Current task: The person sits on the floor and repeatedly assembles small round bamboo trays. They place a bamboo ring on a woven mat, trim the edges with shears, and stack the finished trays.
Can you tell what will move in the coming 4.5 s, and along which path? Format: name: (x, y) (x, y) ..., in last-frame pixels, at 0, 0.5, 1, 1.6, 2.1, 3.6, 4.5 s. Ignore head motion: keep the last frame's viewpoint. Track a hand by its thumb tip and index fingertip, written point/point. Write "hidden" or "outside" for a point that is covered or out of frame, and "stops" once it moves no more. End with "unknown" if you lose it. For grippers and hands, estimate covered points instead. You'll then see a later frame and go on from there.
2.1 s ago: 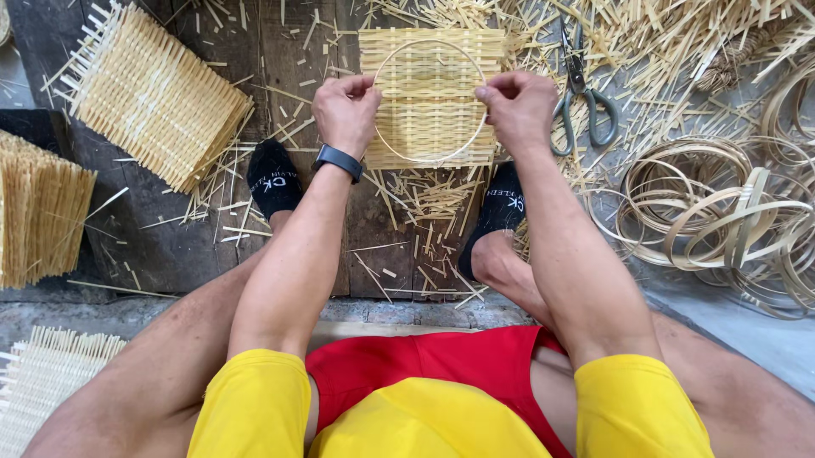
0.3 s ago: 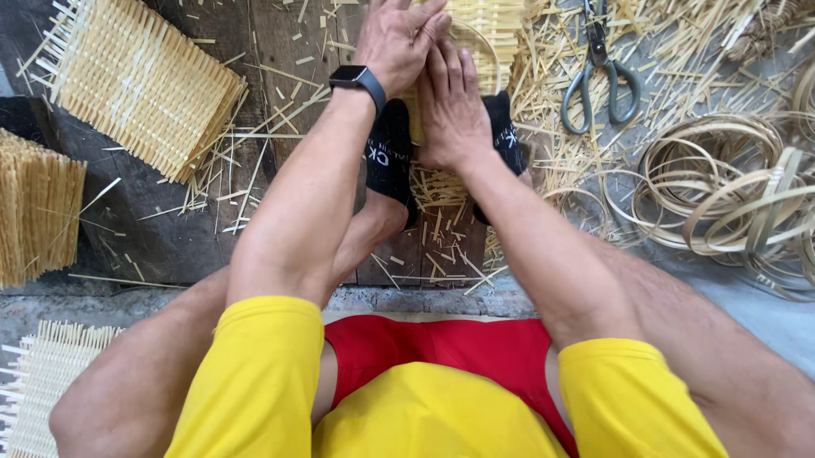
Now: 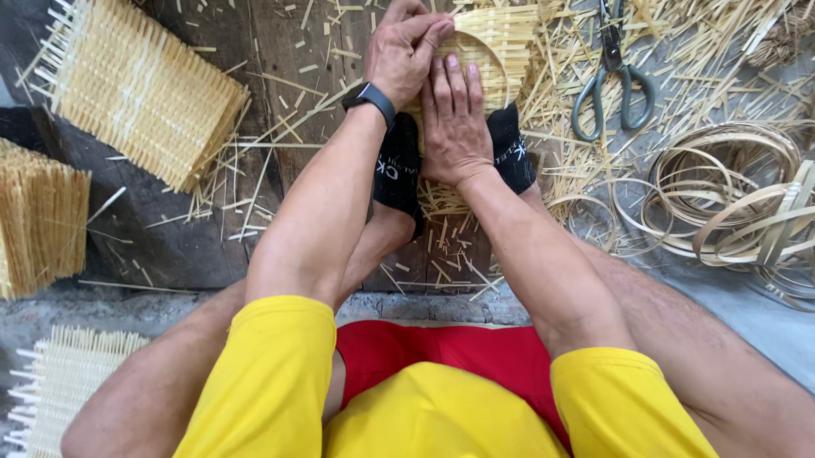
large metal shears: (613, 70) (613, 70) (613, 70) (596, 47) (587, 81) (515, 77) (524, 75)
round wooden mold with handle: hidden hidden (458, 67) (420, 72) (425, 76) (447, 94) (438, 84)
bamboo ring: (458, 79) (447, 91) (456, 33) (414, 74) (419, 75) (443, 94) (434, 84)
woven bamboo mat (tray base): (478, 64) (448, 94) (458, 35) hidden hidden hidden hidden
left hand: (455, 11)/outside (447, 6)/(434, 44) (449, 55)/(441, 29) (446, 93)/(373, 34) (448, 108)/(407, 30) (450, 124)/(422, 50) (439, 135)/(435, 48)
right hand: (424, 139)/(429, 60) outside/(472, 56) (700, 35)/(719, 48) (571, 107)/(610, 79) (537, 115)/(541, 130) (534, 99)/(559, 86) (543, 85)/(563, 84)

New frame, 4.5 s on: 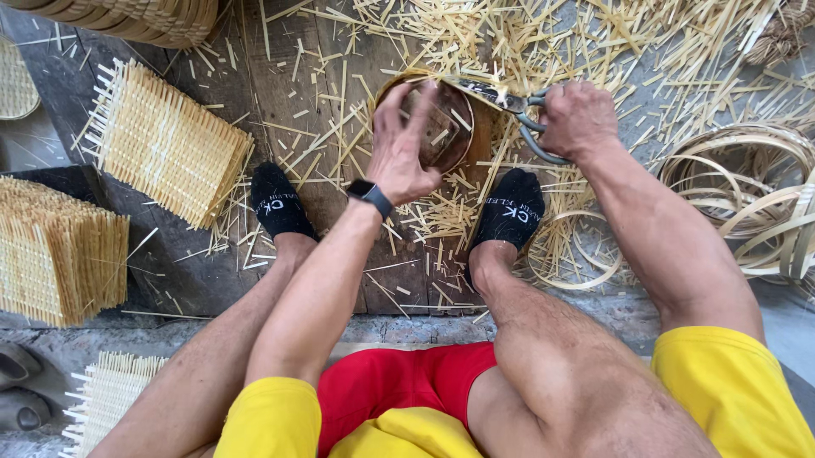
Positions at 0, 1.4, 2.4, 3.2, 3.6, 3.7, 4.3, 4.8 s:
large metal shears: (516, 107) (526, 103) (582, 79) (604, 78) stops
round wooden mold with handle: (429, 123) (434, 130) (439, 142) (452, 151) (454, 151) (453, 149) (437, 136) (478, 137)
bamboo ring: (425, 123) (432, 130) (438, 141) (452, 150) (454, 151) (453, 149) (433, 135) (464, 115)
left hand: (434, 170)/(419, 93) (432, 172)/(439, 97) (420, 108)/(401, 83) (405, 120)/(399, 117) (413, 152)/(411, 152) (410, 151)/(409, 148) (410, 163)/(409, 149) (439, 127)/(439, 107)
right hand: (541, 114)/(561, 111) (538, 123)/(568, 111) (574, 119)/(611, 100) (493, 147)/(504, 145) (496, 143)/(501, 147) (496, 139)/(497, 142) (487, 145)/(486, 144) (470, 151)/(479, 132)

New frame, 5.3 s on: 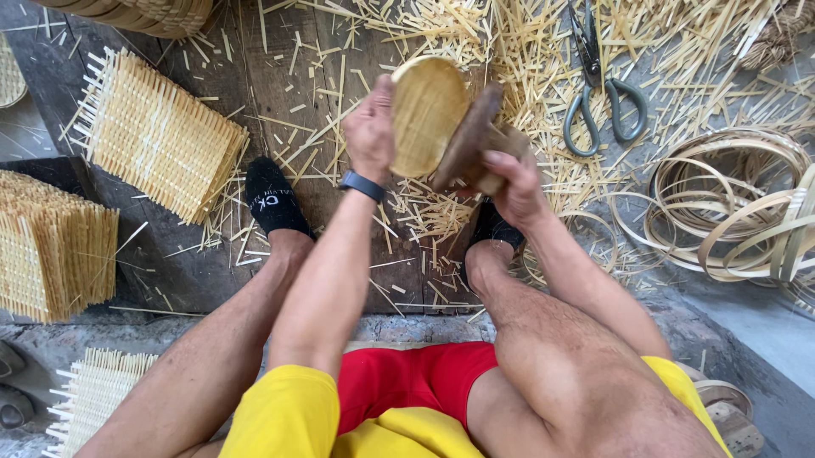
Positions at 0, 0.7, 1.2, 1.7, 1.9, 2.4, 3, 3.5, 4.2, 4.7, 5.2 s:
round wooden mold with handle: (478, 144) (498, 165) (506, 166) (477, 163) (449, 122) (415, 109) (415, 109) hidden hidden hidden hidden
bamboo ring: (427, 116) (406, 52) outside outside hidden hidden hidden hidden hidden hidden hidden
woven bamboo mat (tray base): (427, 116) (407, 52) outside outside hidden hidden hidden hidden hidden hidden hidden
woven bamboo mat (tray base): (162, 135) (162, 135) (162, 135) (162, 135) (162, 135) (150, 117) (277, 83) (406, 112) (404, 121) stops
bamboo ring: hidden hidden hidden hidden hidden hidden hidden hidden hidden (666, 90) (537, 238)
left hand: (382, 85)/(401, 98) (381, 108)/(403, 96) outside (354, 18)/outside (412, 107)/(413, 106) (240, 138)/(184, 102) (329, 132)/(330, 108) (366, 126)/(337, 105) (311, 136)/(282, 118) (414, 144)/(414, 123) (485, 129)/(509, 128)
right hand: (488, 158)/(479, 133) (522, 177)/(495, 170) (534, 181)/(509, 183) (506, 174)/(484, 159) (493, 124)/(461, 114) (487, 137)/(478, 140) (552, 94)/(527, 94) (465, 122)/(473, 107) (646, 162)/(664, 154) (660, 144)/(680, 143) (523, 171)/(528, 137)

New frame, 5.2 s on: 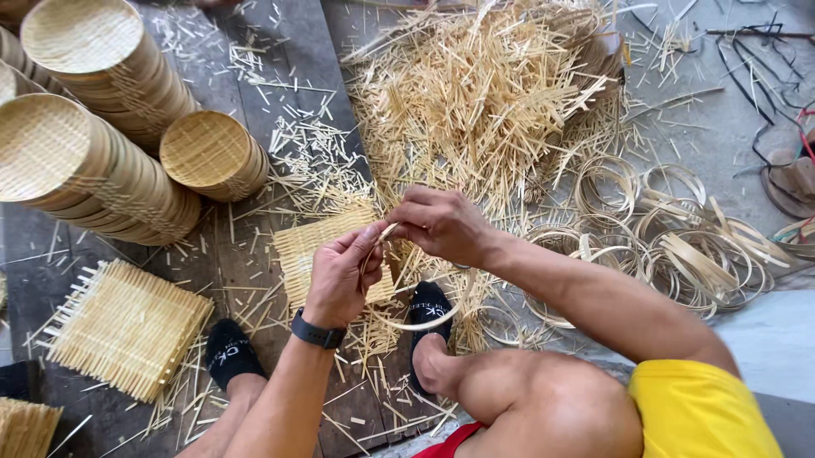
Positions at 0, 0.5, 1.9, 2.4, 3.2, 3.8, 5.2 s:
woven bamboo mat (tray base): (318, 252) (318, 252) (318, 252) (318, 252) (318, 252) (318, 252) (335, 263)
bamboo ring: (414, 277) (374, 317) (326, 253) (339, 262) stops
left hand: (369, 230)/(383, 229) (277, 230)/(302, 280) (272, 241)/(282, 247) (299, 271)/(294, 267) (301, 270)/(295, 267) (300, 269)/(297, 266) (327, 227)/(328, 232)
right hand: (388, 236)/(384, 220) (322, 266)/(331, 260) (373, 236)/(373, 236) (375, 248)/(376, 242) (376, 246)/(376, 241) (369, 250)/(374, 236) (336, 228)/(351, 232)

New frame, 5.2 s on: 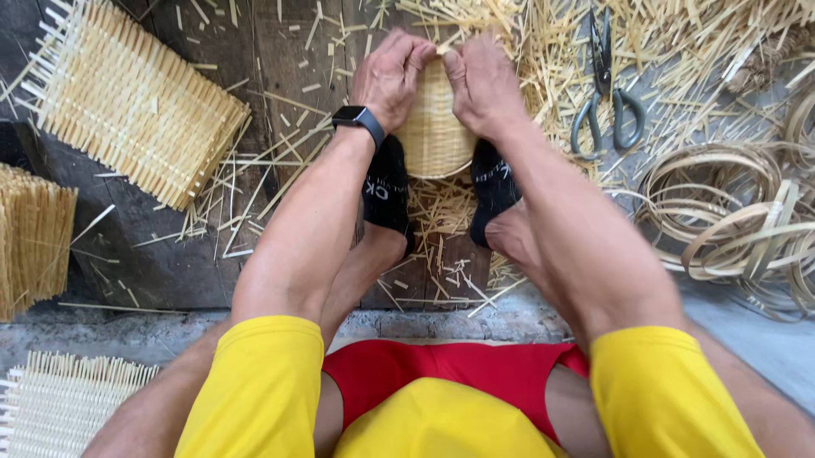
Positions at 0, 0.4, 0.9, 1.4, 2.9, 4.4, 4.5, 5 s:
large metal shears: (604, 92) (604, 92) (604, 92) (594, 104) (515, 104) (525, 113) (519, 112) (516, 112)
round wooden mold with handle: hidden hidden (433, 109) (428, 108) (462, 132) (451, 125) (455, 123) (457, 132)
woven bamboo mat (tray base): (436, 117) (435, 112) (468, 113) (471, 85) (459, 94) hidden hidden hidden
bamboo ring: (436, 112) (435, 111) (431, 109) (428, 108) (457, 130) (450, 124) (454, 123) (455, 131)
left hand: (433, 44)/(428, 50) (422, 30)/(430, 47) (422, 153)/(428, 148) (453, 127)/(409, 74) (456, 172)/(482, 114) (474, 148)/(446, 86) (479, 149)/(458, 89) (454, 176)/(480, 119)
right hand: (446, 51)/(464, 62) (471, 26)/(468, 63) (617, 129)/(633, 126) (572, 136)/(580, 127) (539, 114)/(559, 114) (534, 131)/(563, 122) (527, 131)/(558, 117) (528, 127)/(554, 120)

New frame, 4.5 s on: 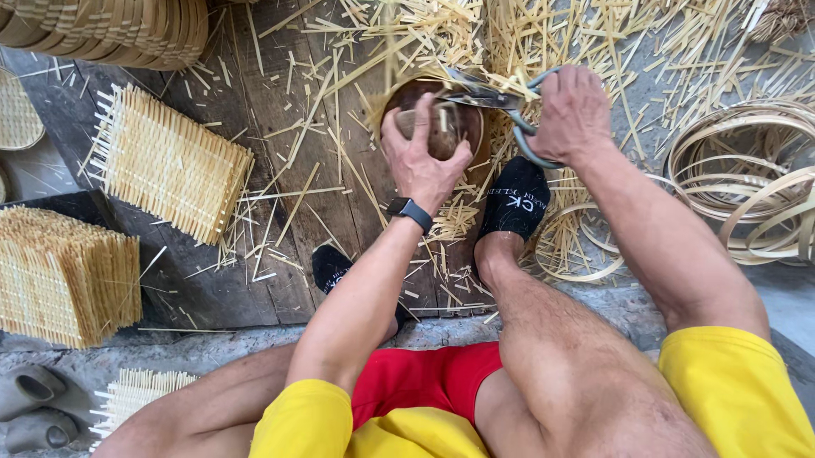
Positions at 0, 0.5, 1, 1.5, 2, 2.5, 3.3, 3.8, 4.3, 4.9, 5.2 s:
large metal shears: (507, 102) (504, 103) (509, 103) (515, 101) (529, 93) (600, 63) stops
round wooden mold with handle: (434, 126) (440, 134) (434, 127) (437, 130) (441, 134) (447, 156) (445, 152) (438, 133) (454, 137) (487, 171) (485, 158)
woven bamboo mat (tray base): hidden hidden hidden hidden hidden hidden hidden hidden hidden (393, 119) (400, 78)
bamboo ring: (433, 126) (438, 134) (433, 127) (435, 130) (438, 134) (448, 148) (443, 151) (438, 133) (443, 119) (390, 119) (400, 78)
left hand: (467, 147)/(428, 93) (446, 179)/(460, 118) (458, 153)/(430, 86) (445, 173)/(461, 106) (443, 170)/(458, 112) (439, 98)/(433, 94) (404, 142)/(396, 137) (415, 163)/(421, 164) (417, 139)/(414, 111) (399, 125)/(366, 95) (399, 137)/(415, 119)
right hand: (526, 119)/(559, 99) (528, 115)/(556, 103) (540, 116)/(559, 107) (544, 114)/(569, 115) (547, 113)/(569, 108) (483, 132)/(490, 121) (483, 135)/(488, 136) (472, 155)/(470, 160) (446, 155)/(477, 120) (511, 176)/(495, 148) (510, 164)/(494, 135)

